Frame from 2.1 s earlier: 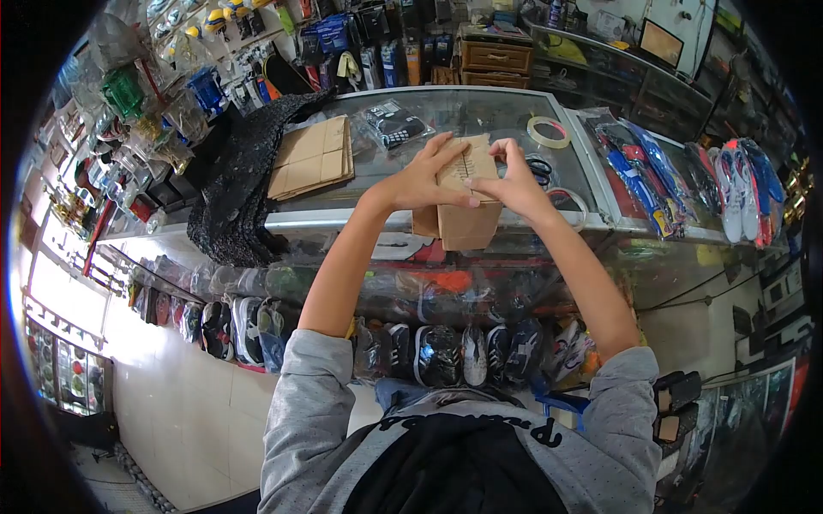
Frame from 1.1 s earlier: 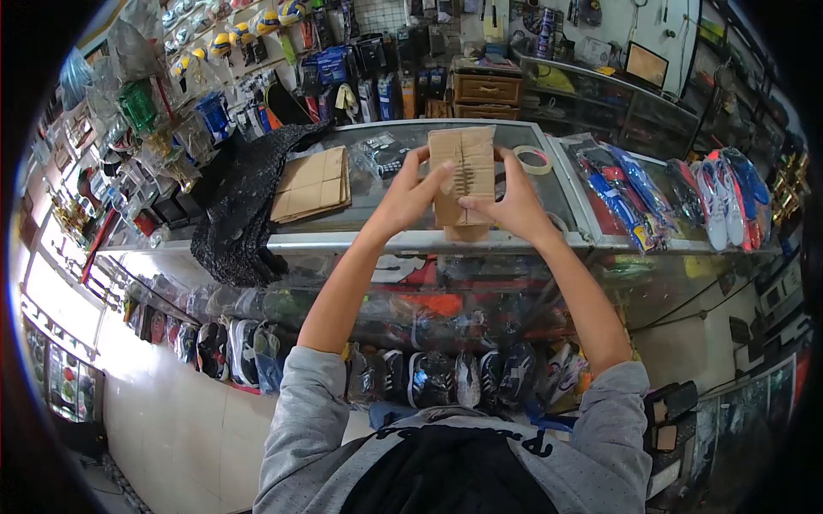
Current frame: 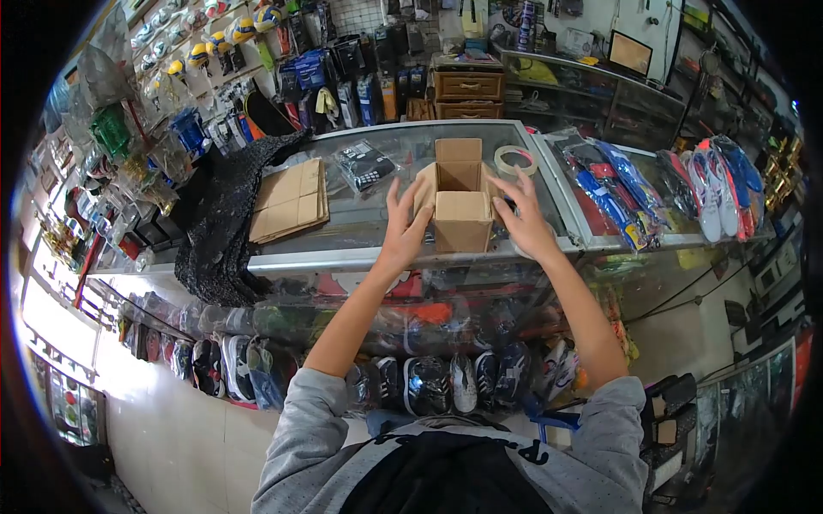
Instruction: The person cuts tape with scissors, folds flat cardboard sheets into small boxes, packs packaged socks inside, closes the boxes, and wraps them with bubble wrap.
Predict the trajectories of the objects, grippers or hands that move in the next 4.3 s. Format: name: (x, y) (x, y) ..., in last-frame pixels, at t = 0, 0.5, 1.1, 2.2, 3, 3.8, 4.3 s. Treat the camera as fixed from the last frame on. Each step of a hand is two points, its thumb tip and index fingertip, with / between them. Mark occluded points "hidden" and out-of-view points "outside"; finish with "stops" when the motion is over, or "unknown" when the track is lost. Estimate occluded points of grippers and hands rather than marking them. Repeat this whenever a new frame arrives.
black USA socks in plastic packet: (364, 166) (364, 166) (364, 166) (360, 164) (323, 184) (364, 250) (366, 259)
left hand: (421, 201)/(406, 176) (456, 239)/(442, 189) (460, 238)/(437, 187) (328, 214)/(315, 188) (315, 219)/(315, 202) (346, 301)/(346, 253) (346, 293)/(355, 255)
right hand: (496, 201)/(499, 179) (472, 228)/(467, 149) (439, 188)/(456, 157) (361, 174)/(391, 153) (334, 203)/(350, 189) (367, 241)/(381, 227) (367, 306)/(374, 245)

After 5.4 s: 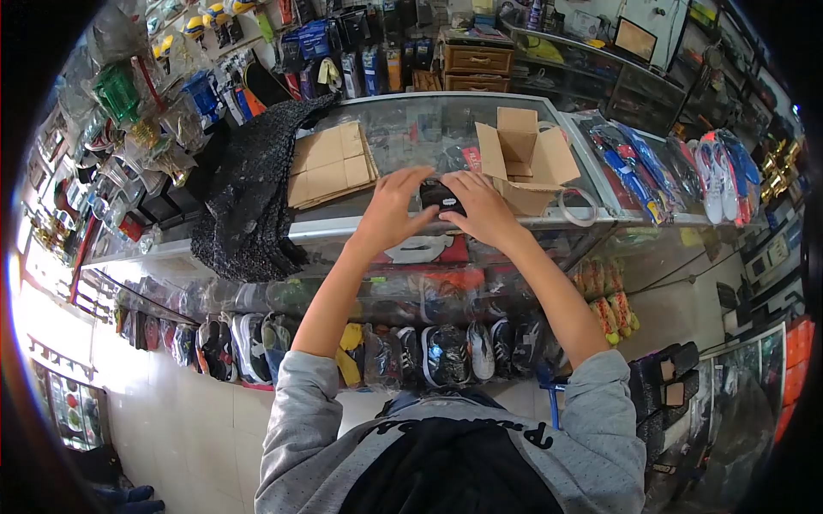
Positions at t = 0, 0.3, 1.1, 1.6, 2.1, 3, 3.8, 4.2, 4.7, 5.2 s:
black USA socks in plastic packet: (441, 199) (436, 202) (487, 153) (550, 133) (529, 163) (546, 152) (546, 152) (546, 152) hidden hidden
left hand: (433, 205)/(425, 161) (430, 222)/(434, 172) (465, 157)/(458, 164) (492, 150)/(461, 134) (505, 170)/(499, 162) (505, 168)/(504, 162) (521, 166)/(507, 131) (527, 174)/(517, 136) (531, 176)/(515, 138) (538, 181)/(521, 140)
right hand: (443, 215)/(444, 176) (436, 221)/(442, 176) (497, 153)/(489, 143) (547, 124)/(565, 114) (525, 155)/(536, 152) (537, 182)/(538, 171) (530, 171)/(527, 146) (555, 146)/(552, 141) (535, 153)/(534, 139) (533, 156)/(534, 141)

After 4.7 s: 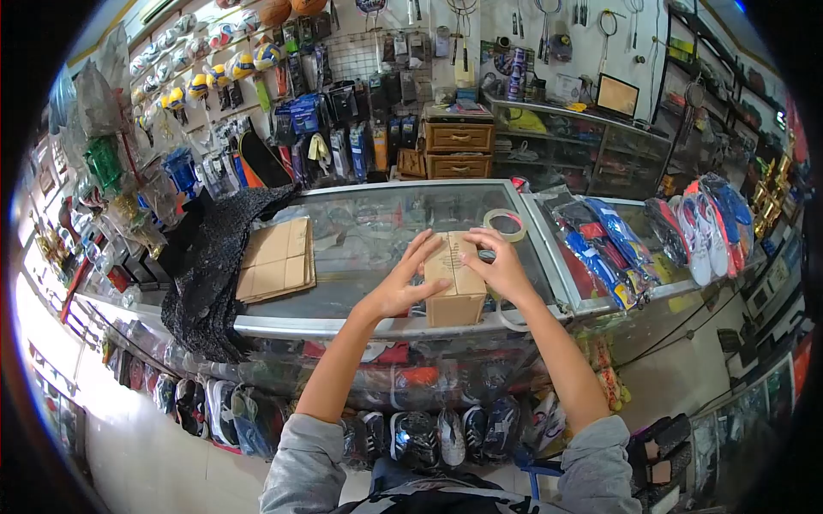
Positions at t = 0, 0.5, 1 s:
right hand: (461, 257)/(465, 238) (460, 260)/(466, 241) (415, 295)/(418, 280)

